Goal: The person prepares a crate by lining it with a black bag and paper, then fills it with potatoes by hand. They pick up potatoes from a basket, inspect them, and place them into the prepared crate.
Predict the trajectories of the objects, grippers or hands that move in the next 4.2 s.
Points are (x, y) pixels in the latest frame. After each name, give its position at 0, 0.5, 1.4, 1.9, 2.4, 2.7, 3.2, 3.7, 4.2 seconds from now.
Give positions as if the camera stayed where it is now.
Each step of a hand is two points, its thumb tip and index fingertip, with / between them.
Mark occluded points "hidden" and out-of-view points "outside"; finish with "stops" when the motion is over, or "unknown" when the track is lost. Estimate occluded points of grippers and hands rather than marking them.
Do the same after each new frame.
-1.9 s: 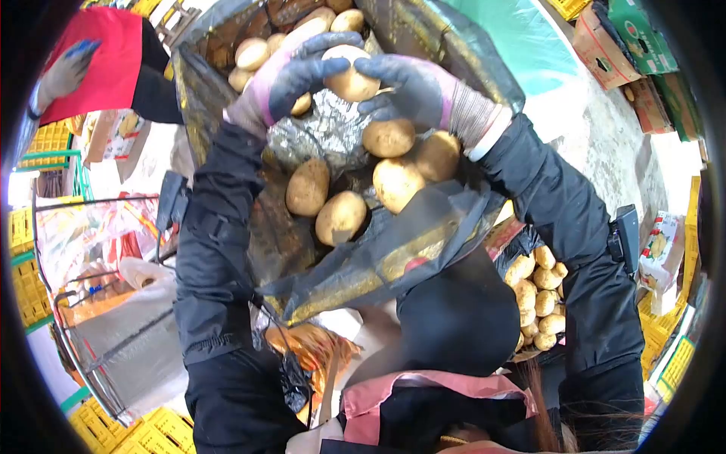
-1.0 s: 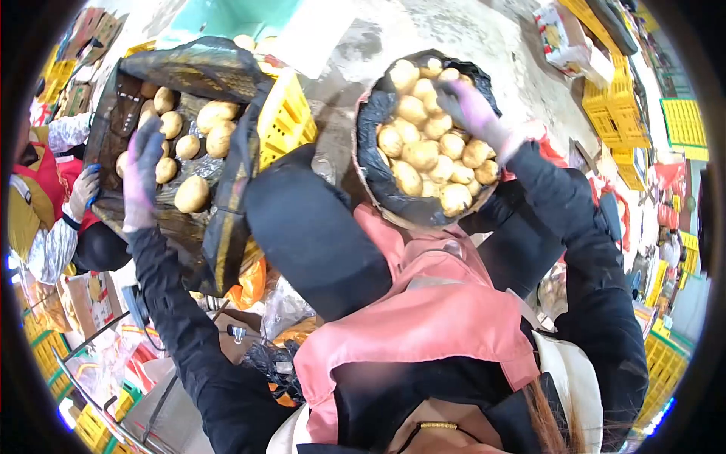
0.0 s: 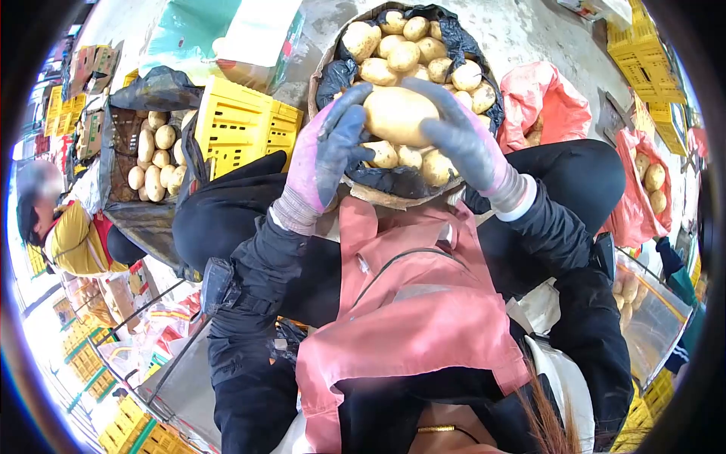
large oblong potato: (399, 116) (140, 135) hidden hidden hidden hidden hidden hidden hidden
large oblong potato: hidden (379, 100) (382, 110) (142, 168) hidden hidden hidden hidden hidden
yellow potato: hidden hidden hidden (406, 117) (381, 94) (364, 80) (351, 115) (328, 86) (307, 61)
left hand: (381, 129)/(371, 90) (141, 140)/(167, 105) (385, 142)/(358, 86) (161, 128)/(174, 100) (362, 142)/(344, 119) (359, 124)/(334, 93) (366, 117)/(323, 91) (340, 78)/(330, 77) (265, 94)/(271, 77)
right hand: (430, 120)/(405, 87) (392, 130)/(394, 113) (407, 109)/(385, 85) (413, 140)/(401, 132) (379, 124)/(369, 103) (366, 119)/(359, 98) (369, 143)/(339, 101) (378, 93)/(357, 64) (416, 63)/(397, 50)

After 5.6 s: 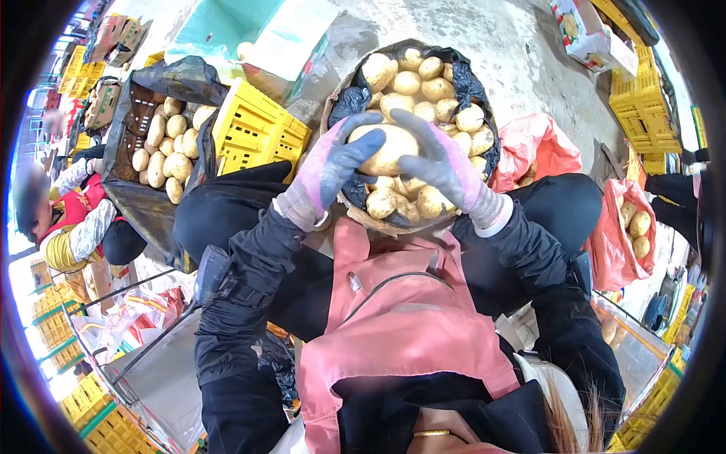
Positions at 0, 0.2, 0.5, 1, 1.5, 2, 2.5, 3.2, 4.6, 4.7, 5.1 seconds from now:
pale oval potato: (383, 149) (246, 97) (159, 163) (159, 163) (159, 163) (159, 163) (159, 163) hidden hidden hidden hidden
blemished oval potato: (379, 72) (379, 72) (378, 68) (382, 71) (392, 72) (234, 17) (256, 38) stops
large speckled potato: hidden hidden hidden hidden hidden hidden (375, 123) (402, 123) hidden hidden hidden
long yellow potato: hidden hidden hidden hidden hidden hidden hidden hidden (377, 113) (380, 116) (399, 134)
left hand: (371, 127)/(376, 115) (246, 112)/(247, 83) (165, 121)/(195, 90) (167, 126)/(206, 76) (225, 68)/(247, 43) (197, 81)/(216, 50) (379, 140)/(358, 99) (402, 136)/(392, 94) (338, 85)/(325, 66) (351, 100)/(332, 77) (355, 124)/(367, 104)
right hand: (402, 162)/(397, 112) (411, 116)/(406, 103) (376, 67)/(394, 65) (382, 59)/(389, 58) (371, 59)/(371, 58) (387, 99)/(382, 79) (381, 143)/(381, 83) (429, 111)/(400, 106) (371, 135)/(382, 101) (370, 136)/(381, 97) (434, 118)/(419, 104)

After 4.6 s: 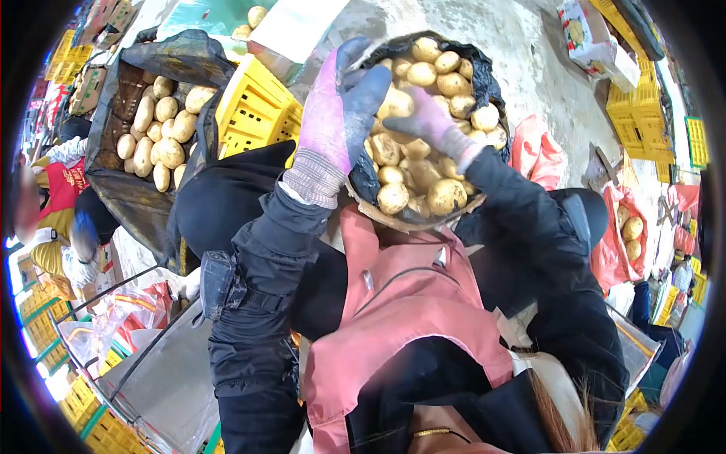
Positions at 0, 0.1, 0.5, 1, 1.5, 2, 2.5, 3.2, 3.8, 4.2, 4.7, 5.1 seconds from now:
long yellow potato: (395, 104) (406, 109) (442, 134) hidden hidden hidden hidden hidden hidden hidden hidden hidden
large pale potato: hidden hidden hidden hidden (416, 145) (423, 131) (432, 112) (455, 119) (257, 30) (172, 164) hidden hidden
yellow oval potato: hidden hidden hidden hidden hidden hidden hidden hidden hidden hidden (437, 137) (456, 122)
left hand: (387, 74)/(365, 50) (397, 91)/(367, 62) (413, 120)/(416, 98) unknown
right hand: (388, 127)/(400, 92) (395, 129)/(406, 89) (472, 119)/(454, 103) (451, 103)/(435, 94) (419, 123)/(418, 115) (385, 99)/(390, 83) (449, 107)/(436, 98) (480, 154)/(474, 94) (437, 137)/(436, 110) (376, 154)/(378, 136) (457, 132)/(446, 107) (481, 123)/(458, 107)

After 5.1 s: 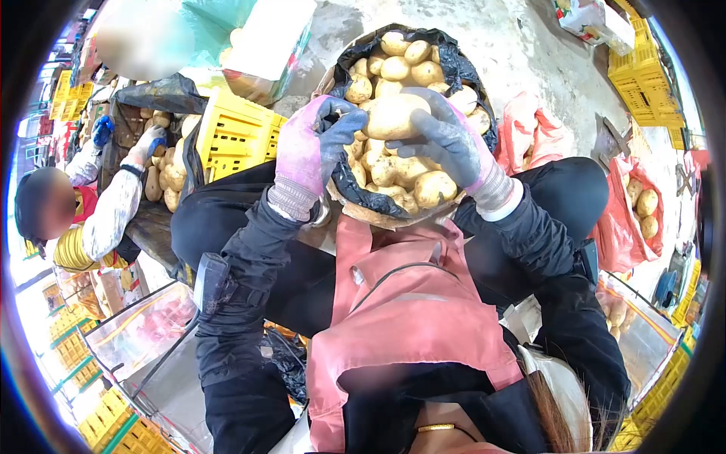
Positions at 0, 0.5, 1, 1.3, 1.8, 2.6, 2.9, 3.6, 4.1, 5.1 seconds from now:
yellow oval potato: (397, 116) (365, 127) (124, 187) hidden hidden hidden hidden hidden hidden hidden
round speckled potato: hidden hidden (399, 139) (399, 139) (399, 139) (399, 139) (399, 139) (369, 139) (371, 87) (115, 199)
left hand: (361, 124)/(357, 122) (330, 117)/(334, 93) (115, 198)/(126, 169) (137, 154)/(142, 154) (176, 136)/(173, 150) (180, 175)/(179, 177) (177, 174)/(179, 175) (270, 158)/(261, 106) (372, 105)/(359, 68) (99, 243)/(82, 201)
right hand: (418, 111)/(402, 99) (376, 154)/(380, 93) (394, 186)/(379, 155) (391, 182)/(374, 155) (375, 183)/(363, 152) (388, 179)/(367, 151) (387, 178)/(367, 153) (371, 149)/(362, 138) (429, 96)/(403, 87) (393, 183)/(374, 158)

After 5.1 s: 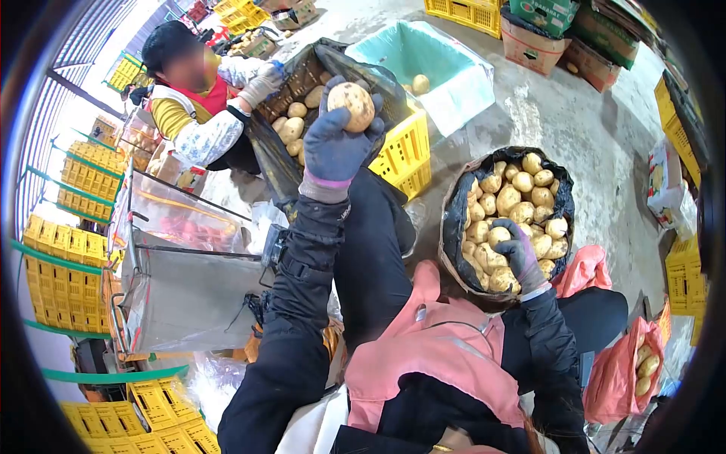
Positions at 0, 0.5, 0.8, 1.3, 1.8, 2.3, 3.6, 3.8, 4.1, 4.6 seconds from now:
small yellow potato: (499, 237) (500, 227) (455, 231) hidden hidden hidden hidden hidden hidden hidden
large pale potato: hidden hidden hidden hidden (460, 207) (514, 219) hidden hidden hidden hidden
speckled oval potato: hidden hidden hidden hidden hidden hidden (497, 205) (499, 214) (506, 206) (359, 93)
left hand: (339, 114)/(339, 80) (364, 108)/(360, 99) (458, 256)/(455, 218) (161, 201)/(146, 181) (492, 151)/(491, 137) (519, 235)/(518, 193) (499, 201)/(487, 169) (510, 225)/(504, 190) (505, 184)/(504, 178) (344, 95)/(377, 83)
right hand: (499, 250)/(496, 227) (508, 229)/(499, 216) (491, 232)/(469, 229) (512, 219)/(511, 211) (449, 211)/(463, 201) (538, 208)/(523, 201) (493, 211)/(493, 196) (515, 208)/(504, 204) (524, 207)/(503, 197) (522, 198)/(519, 192)

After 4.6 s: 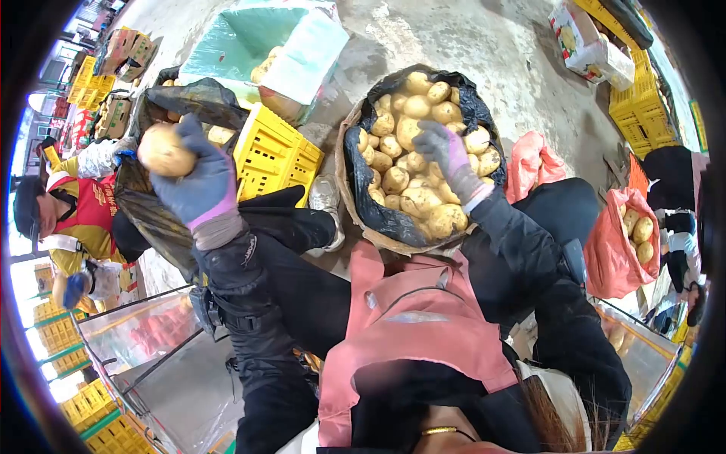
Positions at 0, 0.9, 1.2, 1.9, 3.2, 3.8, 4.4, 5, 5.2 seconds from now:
smooth golden potato: hidden (356, 151) (338, 129) (342, 146) hidden (395, 187) (250, 151) (284, 124) (303, 138)
large yellow potato: hidden hidden hidden hidden (426, 133) (424, 134) (227, 110) hidden hidden
left hand: (154, 164)/(180, 123) (381, 172)/(360, 123) (363, 153)/(331, 97) (325, 111)/(341, 110) (431, 158)/(407, 108) (402, 133)/(410, 112) (224, 130)/(229, 113) (255, 110)/(262, 90) (272, 112)/(286, 91)
right hand: (419, 134)/(414, 126) (385, 171)/(385, 118) (397, 134)/(399, 115) (389, 159)/(382, 159) (457, 120)/(437, 112) (464, 136)/(431, 123) (448, 121)/(434, 109) (363, 169)/(361, 161) (378, 143)/(371, 151)

